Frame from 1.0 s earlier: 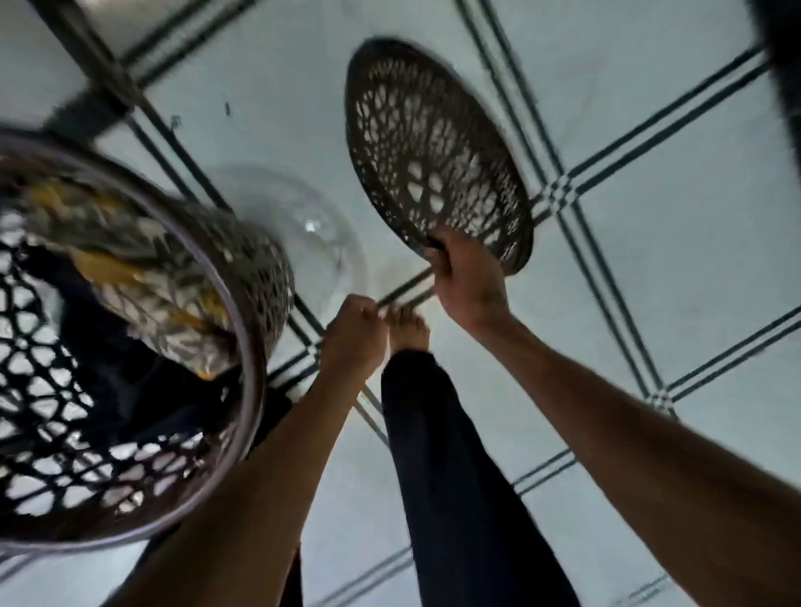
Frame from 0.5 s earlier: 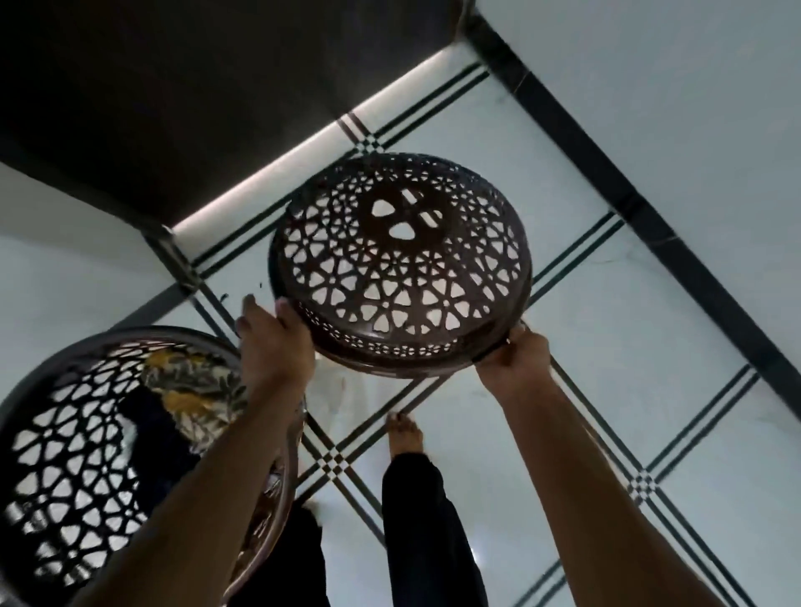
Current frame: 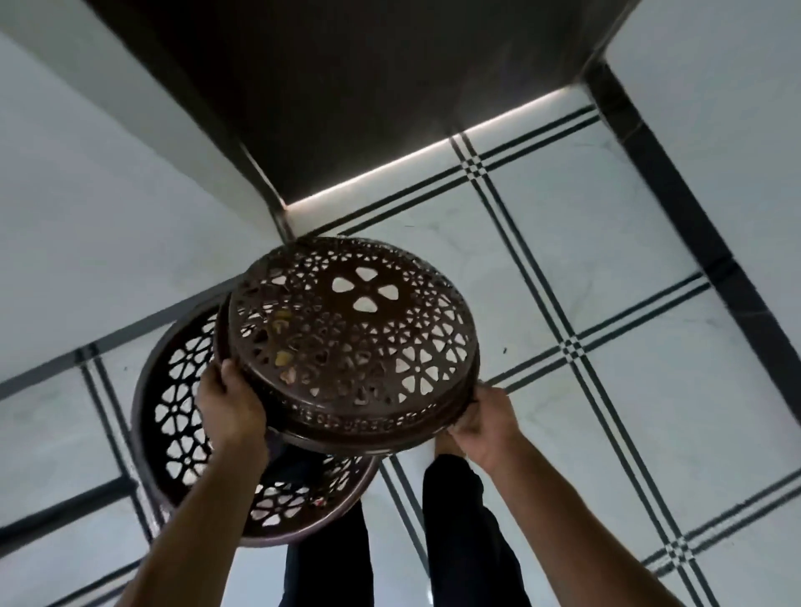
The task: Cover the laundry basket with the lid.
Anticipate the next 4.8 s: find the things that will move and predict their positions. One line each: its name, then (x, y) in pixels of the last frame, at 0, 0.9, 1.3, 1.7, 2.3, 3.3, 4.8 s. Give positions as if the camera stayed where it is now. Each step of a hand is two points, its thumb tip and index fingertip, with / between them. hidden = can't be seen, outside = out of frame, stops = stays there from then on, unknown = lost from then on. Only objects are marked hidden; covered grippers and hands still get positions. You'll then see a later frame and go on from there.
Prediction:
brown perforated basket lid: (352, 340) (273, 403) (277, 398) (259, 402) (257, 405) (272, 396) (253, 333)
brown perforated laundry basket: (244, 432) (244, 432) (244, 432) (244, 432) (244, 432) (274, 407) (257, 346)
left hand: (225, 363)/(240, 357) (175, 501)/(178, 502) (182, 512)/(186, 507) (135, 382)/(147, 386) (155, 335)/(170, 345) (146, 443)/(156, 438) (163, 431)/(183, 430)
right hand: (466, 392)/(446, 377) (375, 462)/(376, 438) (383, 473)/(379, 448) (340, 311)/(335, 304) (253, 278)/(265, 278) (361, 328)/(358, 331) (372, 318)/(363, 328)

